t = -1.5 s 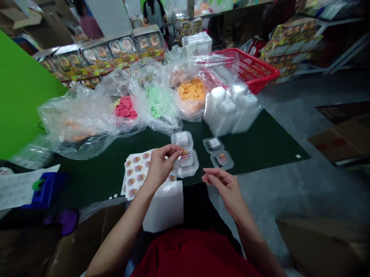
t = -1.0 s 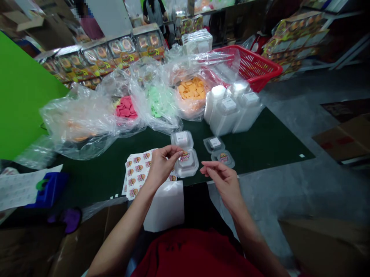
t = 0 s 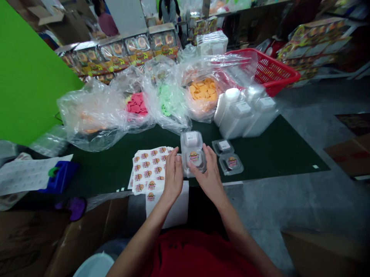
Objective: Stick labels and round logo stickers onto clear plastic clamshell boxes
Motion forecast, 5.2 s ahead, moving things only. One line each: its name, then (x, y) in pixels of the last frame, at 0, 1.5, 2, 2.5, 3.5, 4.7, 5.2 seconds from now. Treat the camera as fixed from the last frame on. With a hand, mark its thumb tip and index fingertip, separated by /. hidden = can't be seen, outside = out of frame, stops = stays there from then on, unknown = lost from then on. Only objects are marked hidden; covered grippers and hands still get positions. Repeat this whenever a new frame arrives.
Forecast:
clear plastic clamshell box: (193, 152) (227, 155) (225, 158) stops
nearly empty white sticker backing sheet: (168, 205) (168, 205) (168, 205) (163, 212) (174, 208) (166, 194) (164, 191)
round burger logo sticker: (195, 158) (233, 164) stops
right hand: (190, 163)/(202, 145) (225, 168)/(232, 152) (219, 179)/(221, 171) (176, 210)/(174, 203) unknown

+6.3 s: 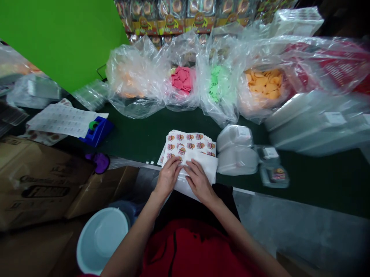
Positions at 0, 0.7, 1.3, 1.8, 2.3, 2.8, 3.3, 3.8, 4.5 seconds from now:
nearly empty white sticker backing sheet: (195, 174) (195, 175) (192, 185) (192, 189) (193, 191) (193, 191) (190, 182) (188, 174) (199, 180)
round burger logo sticker: hidden hidden hidden hidden hidden hidden hidden (198, 168) (242, 152)
left hand: (181, 167)/(183, 162) (182, 170)/(186, 161) (179, 177)/(185, 168) (184, 172)/(185, 164) (187, 167)/(190, 164) (190, 168)/(193, 165) (179, 158)/(180, 158) (201, 177)/(202, 172) (247, 149)/(245, 152)
right hand: (189, 175)/(181, 167) (194, 183)/(188, 174) (191, 163)/(189, 154) (190, 167)/(190, 162) (191, 170)/(189, 158) (194, 168)/(192, 156) (201, 163)/(194, 151) (202, 167)/(199, 169) (254, 189)/(242, 176)

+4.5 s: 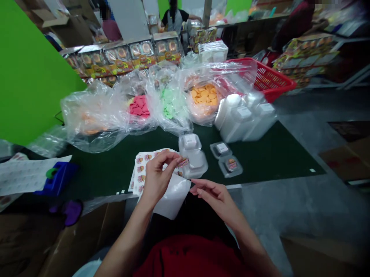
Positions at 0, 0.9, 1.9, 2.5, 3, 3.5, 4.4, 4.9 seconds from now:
clear plastic clamshell box: (193, 153) (193, 153) (195, 153) (227, 157) stops
nearly empty white sticker backing sheet: (172, 196) (172, 196) (172, 196) (172, 196) (169, 193) (174, 193) (172, 201) (176, 204)
round burger logo sticker: (183, 162) (196, 157) (203, 156) (237, 165) (232, 166) stops
left hand: (180, 159)/(181, 161) (200, 153)/(197, 156) (170, 166)/(166, 160) (166, 170)/(165, 167) (153, 179)/(155, 177) (153, 196)/(155, 189) (156, 201)/(158, 196) (162, 205)/(162, 201)
right hand: (197, 189)/(191, 181) (217, 170)/(212, 165) (194, 160)/(208, 142) (231, 166)/(234, 154) (225, 178)/(224, 169) (172, 206)/(173, 199) (168, 208)/(164, 201) (176, 213)/(172, 208)

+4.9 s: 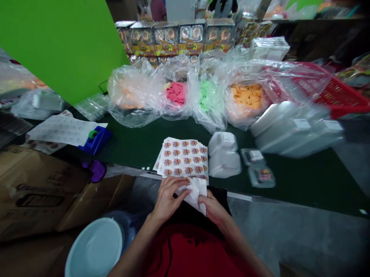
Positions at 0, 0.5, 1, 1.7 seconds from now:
nearly empty white sticker backing sheet: (194, 193) (194, 191) (201, 194) (206, 202)
left hand: (188, 189)/(189, 186) (175, 177)/(177, 180) (187, 186)/(192, 183) (221, 184)/(222, 186)
right hand: (198, 201)/(193, 195) (202, 200)/(200, 194) (222, 199)/(222, 201) (221, 192)/(220, 196)

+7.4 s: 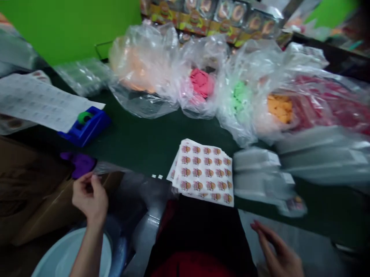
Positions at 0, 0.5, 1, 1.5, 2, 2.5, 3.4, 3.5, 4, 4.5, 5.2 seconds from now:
full sheet of round logo stickers: (205, 175) (201, 171) (196, 170) (210, 177) (209, 174) stops
round burger logo sticker: hidden hidden hidden (238, 208) (234, 203) (236, 206) (273, 224) (278, 227) (329, 197) (308, 190) (305, 190)
left hand: (97, 174)/(95, 172) (189, 192)/(198, 182) (223, 194)/(220, 191) (228, 204)/(228, 202) (231, 210)/(230, 212) (231, 206)/(229, 211) (269, 222)/(271, 216) (280, 224)/(279, 226) (329, 188)/(318, 180) (312, 183)/(300, 163) (294, 181)/(290, 159)
right hand: (257, 237)/(254, 228) (227, 234)/(215, 227) (235, 217)/(220, 206) (240, 219)/(228, 217) (236, 215)/(229, 219) (237, 209)/(230, 213) (268, 228)/(263, 229) (272, 230)/(267, 230) (324, 230)/(306, 217) (326, 220)/(314, 210) (305, 203)/(297, 188)

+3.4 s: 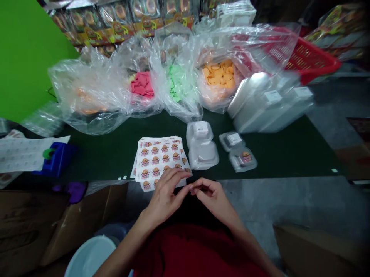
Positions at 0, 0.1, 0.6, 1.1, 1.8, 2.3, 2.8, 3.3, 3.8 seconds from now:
clear plastic clamshell box: (202, 143) (202, 143) (202, 143) (202, 143) (202, 143) (202, 142) (224, 133) (235, 146) (237, 149)
round burger logo sticker: (191, 186) (192, 187) (211, 150) (209, 149) (209, 150) (212, 148) (230, 146) (242, 155) (244, 157)
left hand: (189, 185)/(192, 180) (193, 184)/(195, 186) (213, 143)/(213, 138) (212, 143)/(208, 128) (205, 145)/(198, 129) (176, 152)/(180, 149) (183, 153)/(184, 150) (172, 160)/(173, 157) (164, 178)/(169, 175)
right hand: (193, 190)/(190, 192) (194, 190)/(191, 192) (232, 176)/(226, 170) (232, 167)/(226, 163) (216, 160)/(207, 151) (199, 154)/(209, 132) (226, 149)/(233, 132) (234, 157)/(239, 144) (174, 193)/(171, 190)

